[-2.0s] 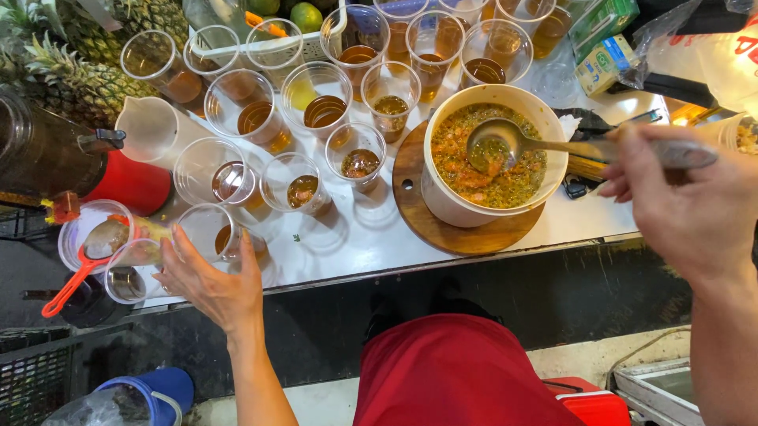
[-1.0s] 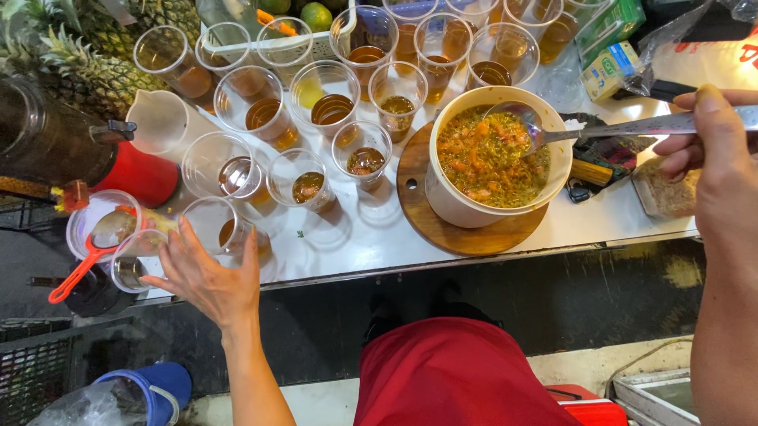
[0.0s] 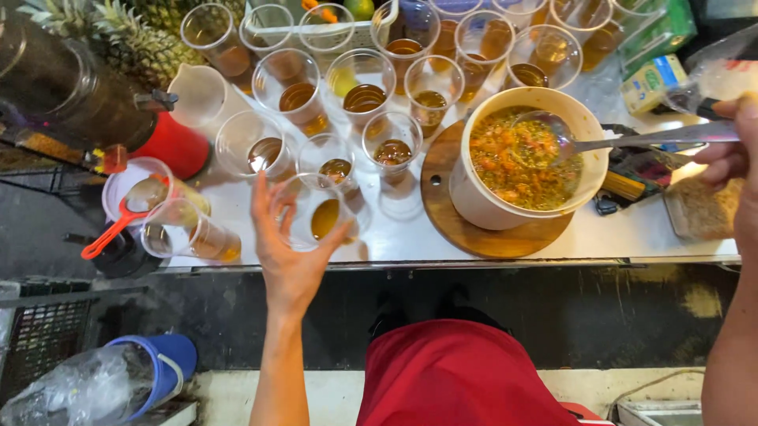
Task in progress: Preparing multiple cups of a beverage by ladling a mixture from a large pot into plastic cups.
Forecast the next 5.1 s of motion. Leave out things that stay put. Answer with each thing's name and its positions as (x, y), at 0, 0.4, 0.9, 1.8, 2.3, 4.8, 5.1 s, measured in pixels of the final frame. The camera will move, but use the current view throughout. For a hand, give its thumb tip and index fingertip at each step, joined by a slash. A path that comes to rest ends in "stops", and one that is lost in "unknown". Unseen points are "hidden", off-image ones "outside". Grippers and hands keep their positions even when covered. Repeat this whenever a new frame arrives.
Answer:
metal ladle: (622, 142) (625, 136) (591, 149) (639, 123) (631, 131) (595, 140) (605, 144)
clear plastic cup of tea: (315, 215) (419, 199) (432, 196) (449, 181) (452, 181) (273, 207) (273, 207)
left hand: (348, 226)/(261, 171) (448, 225)/(380, 136) (462, 222)/(404, 130) (480, 206)/(433, 110) (483, 204)/(439, 106) (182, 238)/(123, 236) (213, 231)/(131, 231)
right hand: (744, 112)/(715, 122) (747, 100)/(719, 116) (616, 136)/(616, 132) (736, 93)/(713, 107) (746, 86)/(717, 99) (690, 155)/(667, 149) (625, 161)/(627, 155)

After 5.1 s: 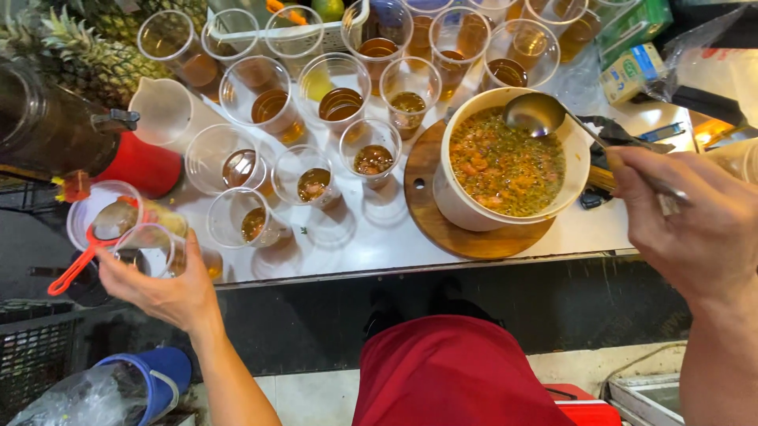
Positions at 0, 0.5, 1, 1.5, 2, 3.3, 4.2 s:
metal ladle: (596, 138) (626, 133) (642, 127) (593, 148) (638, 127) (635, 132) (645, 104)
clear plastic cup of tea: (163, 256) (155, 274) (295, 253) (410, 218) (445, 197) (453, 192) (454, 175)
left hand: (192, 241)/(102, 251) (169, 271)/(43, 297) (291, 254)/(108, 203) (422, 241)/(331, 135) (465, 226)/(400, 114) (476, 222)/(427, 109) (489, 199)/(425, 80)
right hand: (617, 157)/(620, 150) (707, 126)/(686, 134) (753, 96)/(721, 112) (625, 156)/(630, 147) (733, 103)/(708, 114) (719, 103)/(698, 109) outside

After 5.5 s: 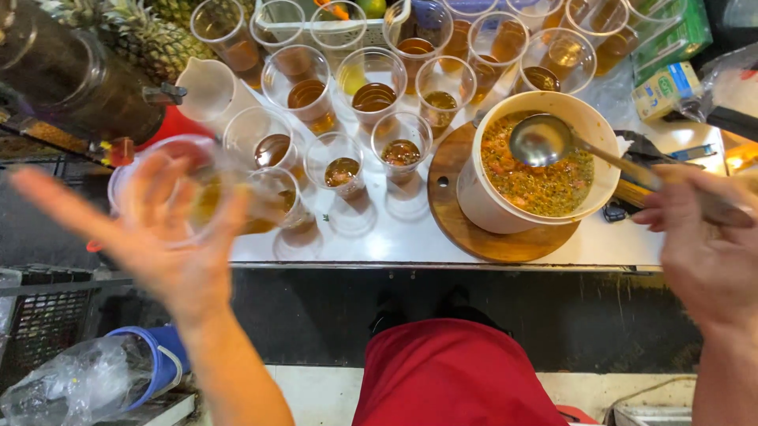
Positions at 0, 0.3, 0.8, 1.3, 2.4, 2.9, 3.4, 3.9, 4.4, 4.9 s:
metal ladle: (610, 160) (626, 168) (600, 185) (580, 160) (624, 157) (589, 181) (570, 192) (610, 168) (632, 141) (653, 139)
clear plastic cup of tea: (195, 193) (168, 227) (213, 215) (216, 204) (224, 194) stops
left hand: (240, 196)/(38, 190) (180, 241)/(56, 261) (225, 223)/(126, 234) (237, 205)/(135, 218) (232, 221)/(137, 219) (208, 238)/(189, 228) (179, 260)/(158, 251) (241, 197)/(200, 184) (367, 148)/(369, 128) (421, 130)/(416, 127)
right hand: (681, 178)/(661, 178) (662, 199)/(663, 187) (633, 211)/(634, 195) (590, 195)/(589, 172) (714, 131)/(681, 142) (621, 197)/(611, 175) (618, 268)/(577, 222) (629, 220)/(623, 189) (716, 119)/(692, 125) (743, 116)/(721, 121)

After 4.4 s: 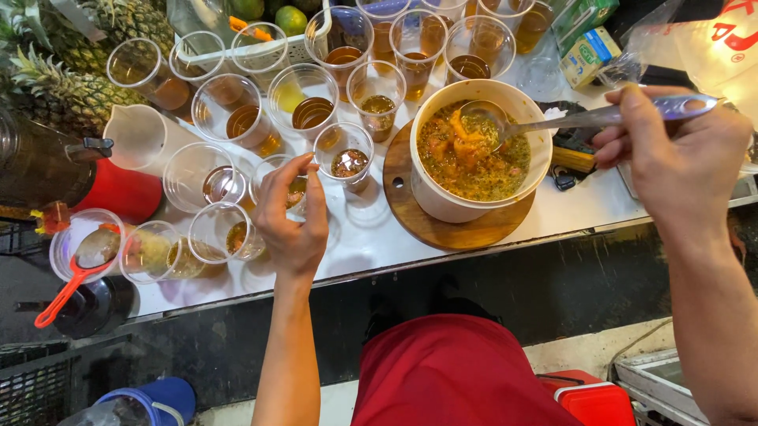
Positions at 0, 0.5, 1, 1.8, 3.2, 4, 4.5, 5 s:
metal ladle: (563, 122) (580, 117) (580, 125) (573, 114) (591, 108) (582, 110) (578, 108) (567, 107)
left hand: (311, 176)/(308, 156) (361, 148)/(355, 145) (383, 129)/(378, 125) (369, 122)/(362, 108) (383, 115)/(367, 85) (381, 116)/(365, 89) (351, 112)/(341, 91) (285, 122)/(281, 111)
right hand: (631, 89)/(613, 97) (653, 83)/(637, 90) (658, 82)/(638, 93) (630, 92)/(621, 96) (676, 67)/(648, 89) (664, 51)/(640, 68) (656, 50)/(630, 75) (677, 40)/(647, 61)

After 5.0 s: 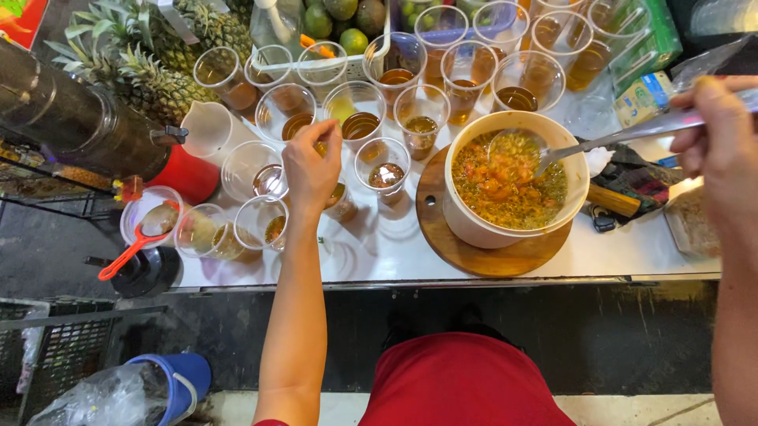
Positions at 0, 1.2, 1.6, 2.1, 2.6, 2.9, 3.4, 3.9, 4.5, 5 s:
metal ladle: (602, 141) (548, 34) (514, 40) (547, 35) (590, 147) (566, 177) (610, 154) (585, 147) (607, 152) (617, 145)
left hand: (336, 129)/(334, 119) (448, 148)/(444, 137) (446, 149)/(445, 134) (446, 148)/(445, 133) (448, 147)/(450, 134) stops
right hand: (716, 86)/(687, 105) outside/(598, 2) (539, 32)/(530, 34) (612, 6)/(598, 10) (664, 146)/(651, 150) (590, 203)/(589, 189) (681, 130)/(663, 140) (627, 149)/(621, 151) (682, 125)/(659, 144) (744, 102)/(702, 126)

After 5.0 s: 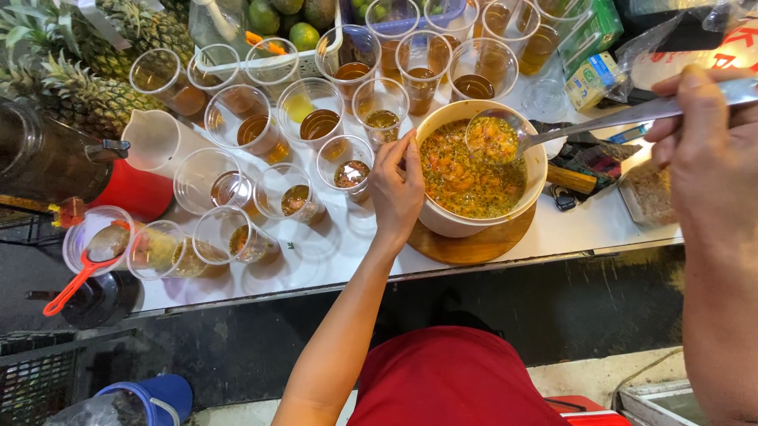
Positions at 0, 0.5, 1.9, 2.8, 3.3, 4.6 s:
metal ladle: (577, 129) (562, 121) outside (533, 157) (575, 132) (577, 108)
right hand: (694, 79)/(657, 105) (660, 60)/(633, 82) outside (566, 173)/(565, 160) (661, 96)/(637, 104) (686, 57)/(660, 69)

